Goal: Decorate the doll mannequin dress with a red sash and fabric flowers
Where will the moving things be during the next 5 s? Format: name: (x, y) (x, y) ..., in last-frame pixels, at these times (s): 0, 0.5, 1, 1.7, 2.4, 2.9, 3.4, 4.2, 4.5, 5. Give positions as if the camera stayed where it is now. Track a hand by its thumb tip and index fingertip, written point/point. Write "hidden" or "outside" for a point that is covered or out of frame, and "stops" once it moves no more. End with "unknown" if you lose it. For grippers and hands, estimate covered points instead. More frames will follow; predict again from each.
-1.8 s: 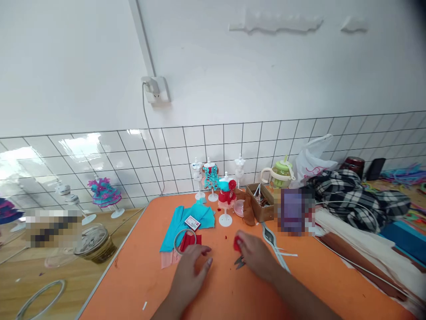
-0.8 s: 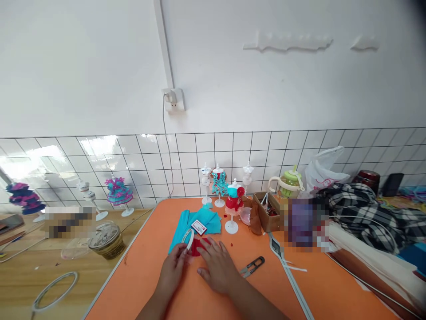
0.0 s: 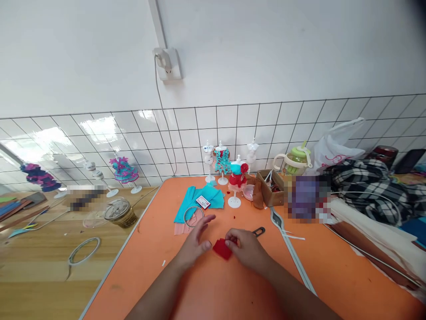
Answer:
red fabric strip: (222, 249) (226, 236) (232, 234) (232, 251) (210, 235) (218, 244) (220, 244) (220, 245) (221, 245) (223, 249)
black thread snips: (257, 233) (257, 233) (257, 233) (257, 233) (245, 230) (239, 238) (236, 240) stops
left hand: (214, 240)/(216, 220) (226, 243)/(224, 234) (216, 249)/(221, 238) (223, 277)/(231, 265) (216, 236)/(213, 225) (226, 244)/(222, 237) (228, 245)/(224, 236) (226, 240)/(225, 230) (228, 244)/(226, 234) (231, 248)/(229, 238)
right hand: (230, 241)/(227, 243) (239, 224)/(237, 227) (251, 217)/(250, 217) (249, 220)/(244, 220) (245, 236)/(241, 234) (236, 233)/(235, 250) (233, 236)/(233, 252) (235, 235)/(236, 251) (234, 237)/(235, 252) (233, 239)/(236, 254)

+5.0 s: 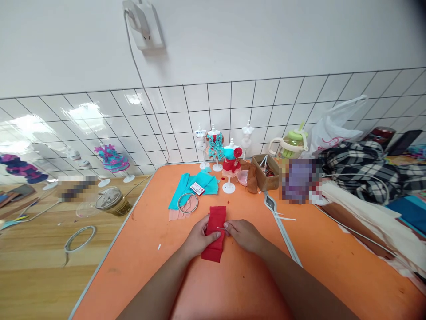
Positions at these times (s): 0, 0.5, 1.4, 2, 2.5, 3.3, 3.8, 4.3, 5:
red fabric strip: (215, 233) (216, 232) (217, 234) (217, 228) (219, 232) (219, 233) (224, 227) (229, 214) (231, 213)
red fabric offcut: hidden hidden hidden hidden hidden hidden (214, 252) (203, 209) (199, 205)
black thread snips: (224, 228) (223, 229) (221, 230) (223, 225) (222, 226) (221, 228) (233, 223) (235, 220) (195, 223)
left hand: (222, 233)/(221, 222) (221, 231)/(220, 219) (223, 233)/(221, 224) (217, 225)/(213, 210) (221, 228)/(216, 211) (223, 233)/(217, 212) (221, 239)/(224, 229) (194, 209)/(195, 206) (191, 212)/(195, 213)
right hand: (225, 223)/(228, 237) (224, 225)/(227, 237) (224, 227)/(227, 236) (226, 222)/(226, 233) (224, 225)/(228, 234) (223, 226)/(226, 236) (228, 227)/(226, 221) (236, 223)/(229, 213) (205, 224)/(199, 221)

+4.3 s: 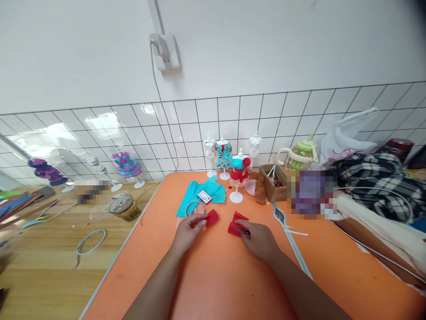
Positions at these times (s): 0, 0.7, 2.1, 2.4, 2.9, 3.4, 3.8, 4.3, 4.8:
red fabric strip: (237, 224) (239, 223) (232, 227) (231, 227) (237, 230) stops
black thread snips: (244, 231) (204, 232) (262, 222) stops
short white tape strip: hidden hidden hidden (291, 227) (291, 227) (291, 228) (271, 230) (239, 232) (240, 231)
left hand: (203, 218)/(204, 214) (199, 220)/(203, 221) (220, 218)/(224, 222) (215, 214)/(219, 216) (233, 238)/(236, 233) (230, 234)/(234, 223) (232, 233)/(236, 228) (234, 232)/(238, 237) (238, 232)/(238, 235)
right hand: (244, 234)/(237, 223) (213, 233)/(207, 230) (235, 228)/(234, 232) (240, 233)/(236, 222) (241, 235)/(241, 218) (300, 229)/(297, 225) (291, 216)/(290, 219) (248, 232)/(241, 231) (250, 227)/(246, 218)

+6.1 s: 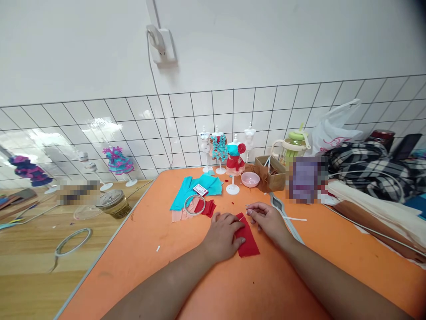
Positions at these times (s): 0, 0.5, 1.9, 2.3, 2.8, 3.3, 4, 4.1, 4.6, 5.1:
red fabric strip: (246, 236) (245, 231) (245, 235) (245, 234) (236, 221) stops
short white tape strip: (241, 219) hidden (237, 211) (221, 208) (239, 220) (241, 224) (237, 216) (236, 216) (235, 213) (238, 214)
left hand: (244, 241)/(246, 227) (235, 218)/(238, 221) (229, 209)/(239, 217) (221, 204)/(225, 205) (240, 221)/(237, 222) (241, 225)/(238, 224) (238, 221)/(243, 222) (237, 222)/(243, 222) (235, 219)/(240, 219) (235, 221)/(243, 222)
right hand: (247, 211)/(246, 210) (244, 215)/(238, 208) (245, 220)/(237, 218) (250, 224)/(240, 218) (244, 222)/(237, 216) (244, 222)/(243, 223) (243, 219)/(240, 220) (243, 219)/(239, 220) (243, 222)/(233, 217) (243, 224)/(235, 219)

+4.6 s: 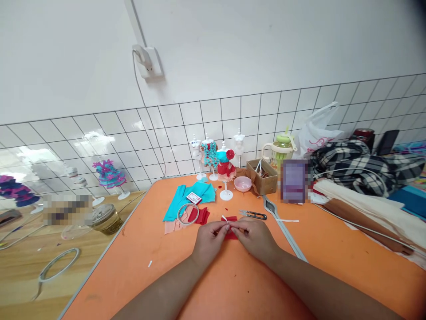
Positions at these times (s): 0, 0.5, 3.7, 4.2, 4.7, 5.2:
left hand: (228, 227)/(233, 226) (227, 229)/(236, 229) (221, 221)/(225, 223) (220, 220)/(224, 223) (220, 224)/(226, 228) (223, 228)/(229, 232)

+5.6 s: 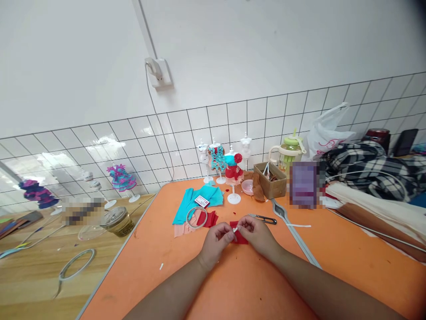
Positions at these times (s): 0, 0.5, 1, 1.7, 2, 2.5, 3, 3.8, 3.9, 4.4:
short white tape strip: (235, 229) (233, 223) (226, 225) (228, 224) (228, 225) (230, 226) (232, 224) (235, 229) (235, 229) hidden
left hand: (232, 232)/(235, 238) (221, 220)/(219, 226) (223, 221)/(221, 228) (225, 222)/(221, 230) (224, 222)/(221, 230) (225, 224)/(225, 231) (229, 224)/(232, 232) (234, 231)/(238, 237) (234, 231)/(237, 237) (239, 238)/(240, 244)
right hand: (239, 227)/(239, 229) (244, 224)/(243, 227) (268, 182)/(268, 183) (278, 181)/(275, 179) (274, 189)/(269, 178) (234, 228)/(229, 225) (240, 223)/(237, 227) (237, 230)/(231, 229) (237, 228)/(234, 229) (260, 214)/(259, 219)

